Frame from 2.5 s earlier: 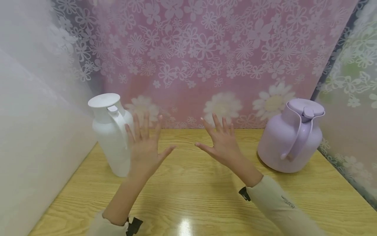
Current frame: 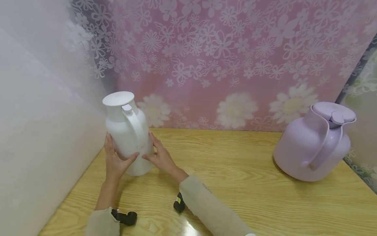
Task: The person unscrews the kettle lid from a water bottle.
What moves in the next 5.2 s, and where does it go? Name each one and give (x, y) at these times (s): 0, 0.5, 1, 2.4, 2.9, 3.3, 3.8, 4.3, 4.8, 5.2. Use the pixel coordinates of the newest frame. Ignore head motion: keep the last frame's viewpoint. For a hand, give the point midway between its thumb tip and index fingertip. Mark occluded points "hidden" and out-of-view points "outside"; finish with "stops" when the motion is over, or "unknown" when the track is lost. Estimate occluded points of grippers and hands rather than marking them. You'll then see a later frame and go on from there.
white thermos kettle: (131, 138) (130, 138) (133, 136) (151, 140) (158, 143) (164, 145) (172, 147) (179, 150) (185, 154) (188, 156)
white kettle lid with lever: (118, 100) (119, 99) (121, 96) (142, 96) (150, 98) (157, 98) (166, 101) (172, 103) (179, 108) (184, 111)
left hand: (128, 144) (128, 141) (130, 140) (147, 143) (153, 146) (158, 147) (165, 149) (168, 152) (173, 154) (176, 157)
right hand: (151, 144) (151, 144) (154, 142) (172, 147) (179, 151) (183, 153) (190, 157) (196, 162) (199, 166) (201, 170)

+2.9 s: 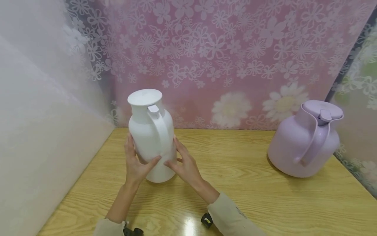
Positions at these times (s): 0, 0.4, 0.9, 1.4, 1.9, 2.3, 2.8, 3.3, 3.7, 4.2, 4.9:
white thermos kettle: (153, 140) (158, 142) (166, 144) (172, 146) (177, 149) (180, 152) (183, 155) stops
white kettle lid with lever: (145, 98) (151, 99) (160, 100) (166, 103) (173, 107) (178, 110) (183, 113) stops
left hand: (149, 145) (154, 146) (160, 147) (164, 151) (168, 152) (172, 154) (175, 156) (176, 157) (175, 157) (175, 157) (172, 153)
right hand: (175, 149) (179, 151) (186, 155) (191, 160) (194, 164) (196, 168) (198, 171) (199, 172) (198, 172) (199, 171) (204, 160)

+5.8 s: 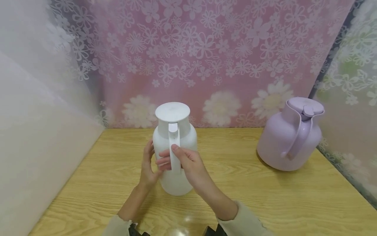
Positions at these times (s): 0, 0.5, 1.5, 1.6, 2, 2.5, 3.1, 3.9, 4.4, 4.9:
left hand: (162, 151) (153, 123) (186, 123) (185, 123) (185, 124) (187, 123) (190, 124) (196, 120) (185, 120) (178, 118)

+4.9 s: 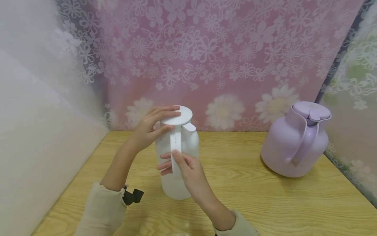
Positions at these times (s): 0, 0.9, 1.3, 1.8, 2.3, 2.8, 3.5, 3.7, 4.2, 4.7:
left hand: (180, 121) (181, 121) (183, 122) (187, 122) (185, 122) (179, 122) (187, 122) (187, 122) (179, 124) (187, 122)

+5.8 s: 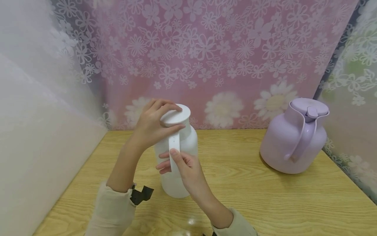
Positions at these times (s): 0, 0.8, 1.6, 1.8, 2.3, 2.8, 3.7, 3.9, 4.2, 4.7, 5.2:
left hand: (185, 120) (184, 120) (176, 115) (178, 116) (176, 116) (179, 117) (169, 117) (171, 118) (173, 118) (179, 120) (185, 119)

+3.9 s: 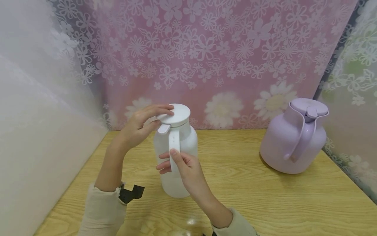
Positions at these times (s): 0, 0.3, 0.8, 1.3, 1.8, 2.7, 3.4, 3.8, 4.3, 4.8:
white kettle lid with lever: (173, 114) (173, 114) (174, 114) (174, 113) (174, 114) (173, 114) (172, 112) (166, 103) (150, 100) (135, 106)
left hand: (170, 118) (173, 119) (178, 120) (185, 119) (188, 117) (175, 113) (174, 110) (168, 101) (153, 98) (138, 104)

